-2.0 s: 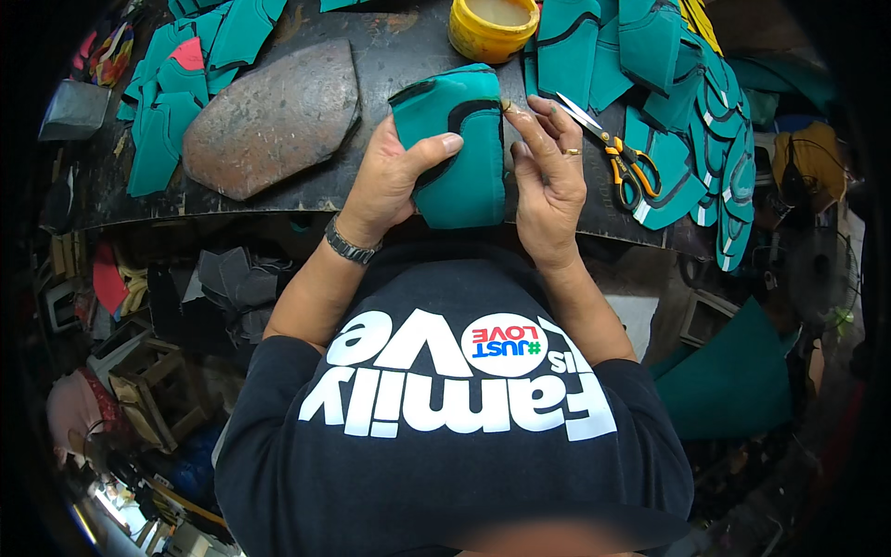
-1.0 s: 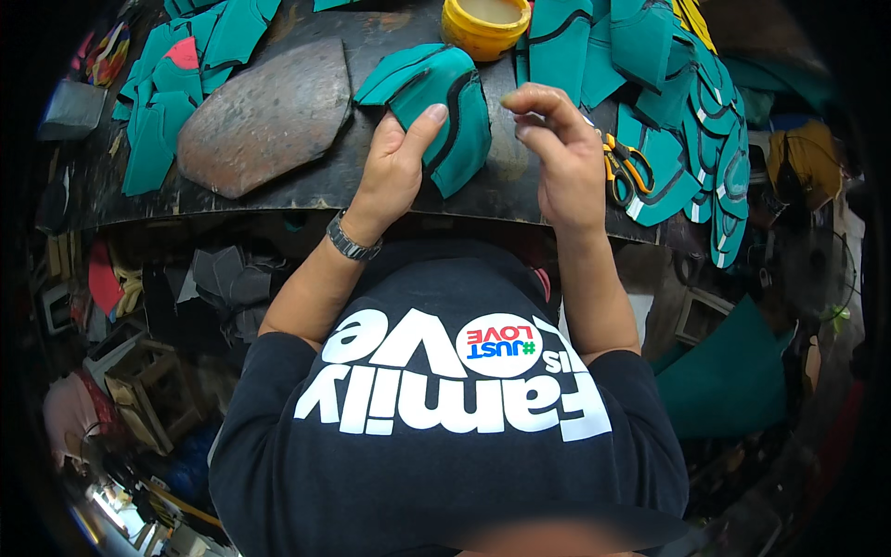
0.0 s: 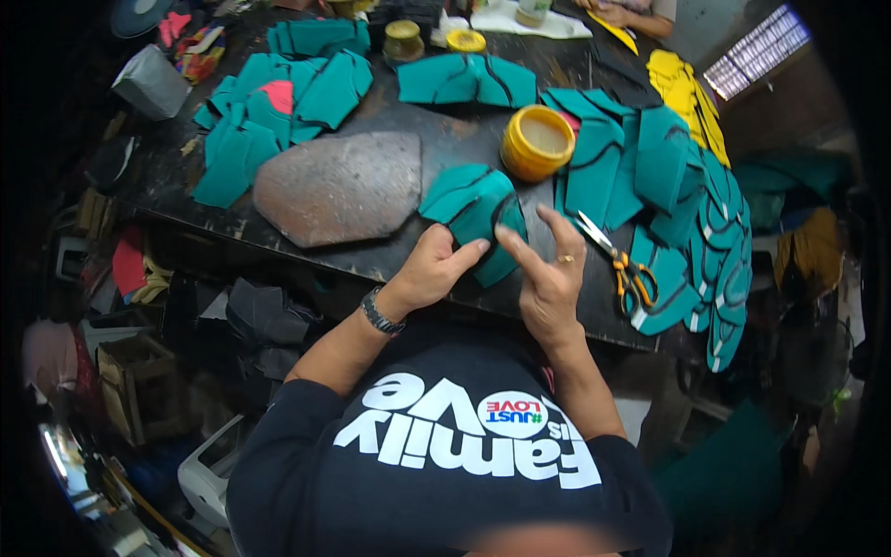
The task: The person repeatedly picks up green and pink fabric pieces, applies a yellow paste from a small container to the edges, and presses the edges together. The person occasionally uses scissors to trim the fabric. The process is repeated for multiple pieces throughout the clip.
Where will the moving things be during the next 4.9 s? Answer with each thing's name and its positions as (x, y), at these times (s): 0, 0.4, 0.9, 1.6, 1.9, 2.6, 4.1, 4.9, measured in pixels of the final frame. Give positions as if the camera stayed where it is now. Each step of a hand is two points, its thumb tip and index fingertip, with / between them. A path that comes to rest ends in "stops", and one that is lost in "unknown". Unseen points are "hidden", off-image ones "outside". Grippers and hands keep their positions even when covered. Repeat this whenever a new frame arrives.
green fabric piece with black trim: (476, 213) (420, 132) (484, 94) (465, 100) stops
green fabric piece with black trim: (333, 91) (333, 91) (333, 91) (346, 90) (371, 114) (438, 214) (454, 193) (461, 193)
left hand: (486, 244)/(491, 202) (421, 145)/(418, 108) (476, 99)/(480, 69) (347, 106)/(323, 82) (367, 119)/(365, 89) (440, 231)/(472, 186) (460, 191)/(481, 177) (453, 187)/(483, 173)
right hand: (531, 256)/(507, 224) (509, 249)/(556, 204) (508, 247)/(545, 201) (512, 245)/(547, 200) (524, 246)/(564, 199) (499, 244)/(526, 158) (553, 147)/(572, 116) (569, 175)/(566, 150)

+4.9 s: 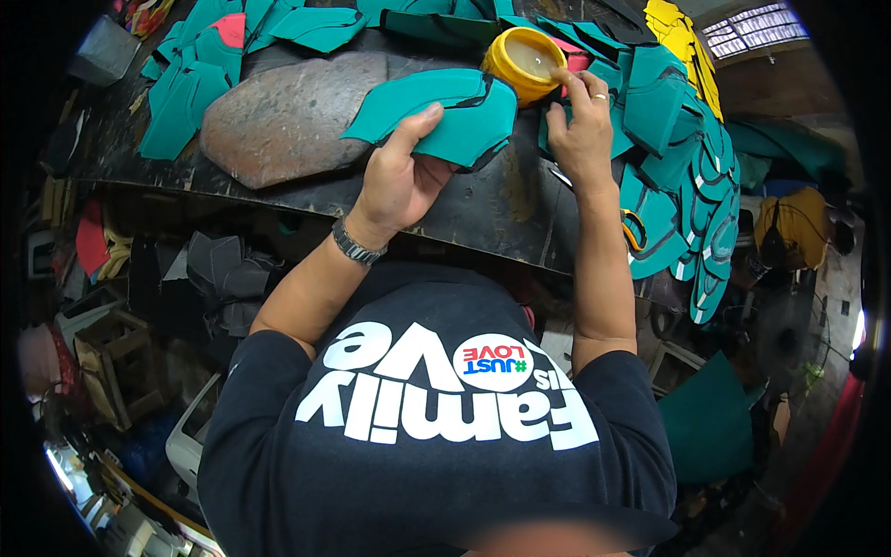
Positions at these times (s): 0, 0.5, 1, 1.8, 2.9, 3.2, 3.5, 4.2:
green fabric piece with black trim: (436, 113) (436, 116) (437, 117) (477, 135) (454, 146) (454, 153) (456, 156) (453, 145)
left hand: (425, 107)/(461, 93) (444, 110)/(476, 95) (435, 106)/(467, 96) (430, 114)/(479, 109) (489, 183)/(491, 160) (485, 187)/(486, 158) (491, 183)/(496, 130) (482, 176)/(487, 111)
right hand: (558, 103)/(556, 76) (540, 165)/(515, 113) (518, 204)/(502, 170) (464, 220)/(476, 165) (522, 180)/(557, 110) (523, 177)/(565, 117) (529, 170)/(579, 116) (538, 183)/(528, 161)

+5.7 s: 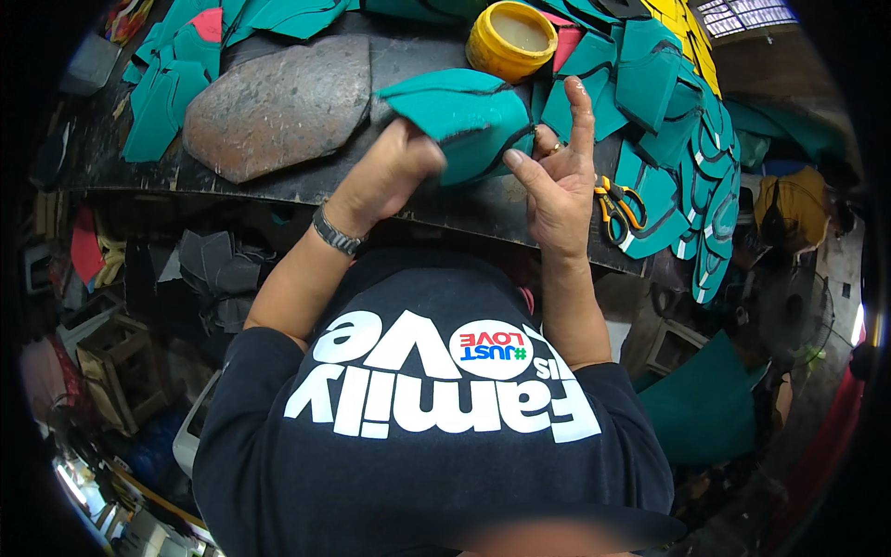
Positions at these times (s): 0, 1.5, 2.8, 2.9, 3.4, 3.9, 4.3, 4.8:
green fabric piece with black trim: (462, 120) (458, 140) (460, 143) (460, 142) (462, 144) (461, 144) (457, 136) (464, 126)
left hand: (454, 139)/(471, 90) (470, 154)/(477, 115) (473, 165)/(480, 127) (470, 158)/(477, 121) (468, 154)/(477, 119) (469, 156)/(478, 119) (487, 162)/(489, 122) (463, 136)/(472, 104)
right hand: (506, 160)/(564, 83) (512, 159)/(525, 117) (564, 136)/(594, 102) (577, 145)/(591, 113) (512, 168)/(508, 149) (520, 163)/(518, 131) (483, 176)/(505, 128) (459, 216)/(518, 140)

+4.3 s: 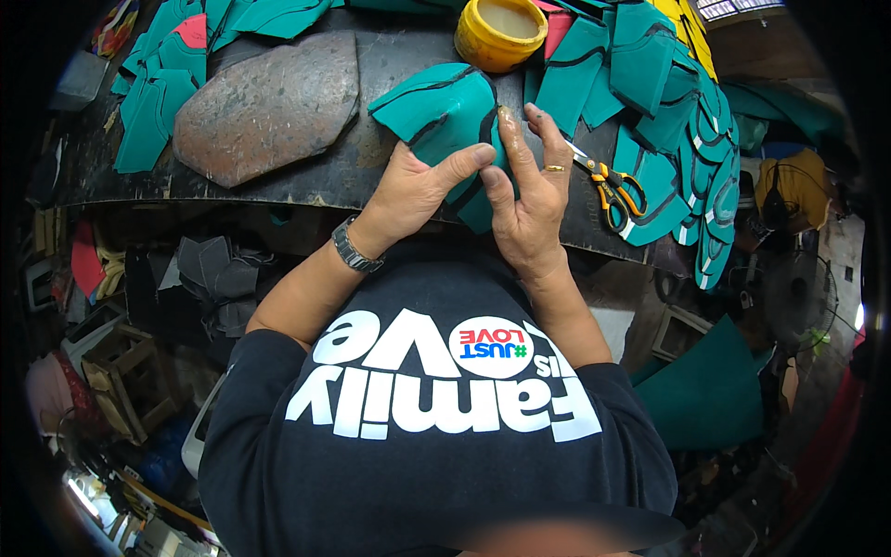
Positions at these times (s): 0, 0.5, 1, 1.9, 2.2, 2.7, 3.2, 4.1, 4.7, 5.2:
green fabric piece with black trim: (445, 128) (454, 116) (525, 33) outside outside outside stops
green fabric piece with black trim: (280, 15) (280, 15) (280, 15) (280, 15) (280, 15) (288, 11) (321, 37) (382, 68) (383, 78) (385, 81)
left hand: (479, 153)/(480, 113) (453, 128)/(462, 95) (478, 201)/(475, 100) (477, 183)/(479, 135) (434, 145)/(438, 106) (296, 15)/(235, 7) (286, 46)/(306, 36) (403, 63)/(431, 41) (407, 73)/(430, 54) (366, 74)/(399, 51)
right hand: (477, 167)/(497, 118) (453, 209)/(510, 130) (508, 107)/outside outside (559, 5)/outside (491, 59)/(539, 6) (488, 20)/(509, 20) (515, 97)/(465, 51) (507, 137)/(457, 106) (505, 21)/(512, 9)

